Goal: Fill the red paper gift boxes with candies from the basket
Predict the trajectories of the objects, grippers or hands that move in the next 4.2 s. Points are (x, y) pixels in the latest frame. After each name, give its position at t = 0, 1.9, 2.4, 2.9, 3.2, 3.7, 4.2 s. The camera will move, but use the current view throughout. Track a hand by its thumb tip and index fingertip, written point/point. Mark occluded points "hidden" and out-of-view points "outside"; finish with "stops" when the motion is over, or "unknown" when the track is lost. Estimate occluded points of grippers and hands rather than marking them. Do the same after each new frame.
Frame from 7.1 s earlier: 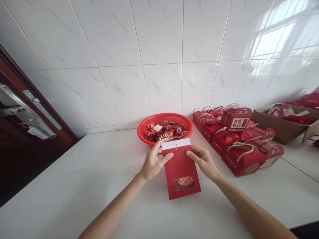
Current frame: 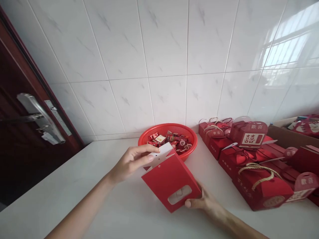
white candy packet with red label: hidden hidden (189, 139) (172, 130) (165, 137) (159, 133) (159, 133)
left hand: (153, 155)/(160, 153) (176, 129)/(175, 130) (178, 138)/(184, 138) (166, 130)/(171, 131) (164, 137)/(168, 136) (176, 132)/(176, 134) (194, 148)/(192, 151)

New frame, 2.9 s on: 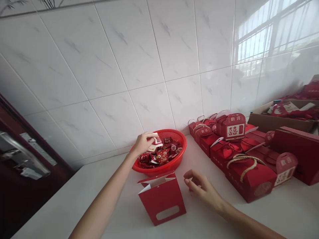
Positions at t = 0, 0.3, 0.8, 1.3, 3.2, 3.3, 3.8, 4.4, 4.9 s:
dark red candy with round emblem: hidden hidden hidden (179, 160) (187, 179) (187, 179) (189, 175) (189, 175) (191, 172)
red and white wrapped candy: hidden hidden hidden hidden hidden hidden (168, 141) (171, 149) (170, 142)
white candy packet with red label: (156, 140) (153, 148) (146, 145) (146, 145) hidden hidden hidden hidden hidden
left hand: (154, 140)/(160, 139) (155, 147)/(159, 144) (165, 139)/(166, 141) (181, 153)/(180, 157) (163, 133)/(164, 135) (164, 132)/(163, 135) (168, 140)/(168, 139) (169, 152)/(170, 149) (167, 144)/(167, 139)
right hand: (183, 180)/(185, 183) (181, 187)/(182, 190) (182, 193)/(182, 190) (185, 182)/(184, 168) (183, 178)/(185, 187) (184, 179)/(185, 188) (185, 175)/(186, 183) (188, 181)/(186, 180) (187, 174)/(187, 177)

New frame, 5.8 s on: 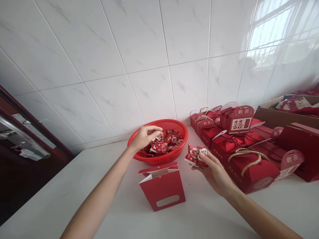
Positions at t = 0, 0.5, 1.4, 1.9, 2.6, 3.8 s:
red paper gift box with window: (162, 188) (162, 188) (162, 188) (162, 188) (165, 187) (165, 181)
dark red candy with round emblem: (202, 153) (197, 158) (201, 154) (169, 156) (169, 155) (169, 153)
red and white wrapped candy: (192, 155) (192, 163) (193, 156) (160, 150) (160, 152) (161, 148)
red polka-dot snack packet: (159, 136) (154, 141) (141, 172) (147, 164) (158, 167) hidden
left hand: (163, 133)/(164, 132) (157, 139)/(157, 135) (139, 179)/(141, 163) (140, 171)/(148, 165) (147, 169)/(159, 164) (152, 166)/(159, 160)
right hand: (200, 152)/(194, 153) (196, 154)/(189, 149) (196, 155)/(194, 152) (166, 167)/(163, 158) (165, 162)/(166, 157) (164, 158)/(163, 151)

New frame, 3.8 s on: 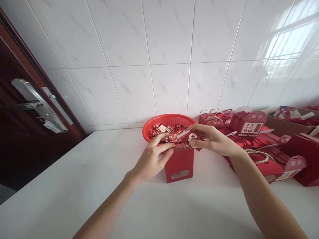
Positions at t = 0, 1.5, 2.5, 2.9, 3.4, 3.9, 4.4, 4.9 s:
left hand: (171, 149)/(177, 145) (178, 154)/(178, 141) (175, 146)/(176, 142) (174, 152)/(174, 140) (169, 150)/(168, 145) (169, 152)/(168, 145) (167, 152)/(172, 152) (167, 152)/(172, 155)
right hand: (189, 142)/(185, 137) (183, 137)/(177, 139) (182, 144)/(181, 130) (183, 144)/(179, 141) (179, 146)/(183, 149) (181, 151)/(186, 153) (180, 154)/(188, 152) (181, 149)/(190, 154)

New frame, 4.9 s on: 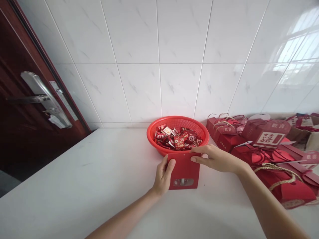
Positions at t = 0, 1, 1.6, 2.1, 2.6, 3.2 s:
red paper gift box with window: (183, 171) (187, 180) (205, 156) outside outside outside
left hand: (174, 159)/(179, 162) (178, 171)/(181, 170) (196, 195)/(195, 169) (192, 194)/(194, 171) (192, 191)/(196, 175) (191, 192)/(196, 177)
right hand: (190, 158)/(200, 164) (192, 162)/(202, 169) (221, 136)/(216, 135) outside outside outside

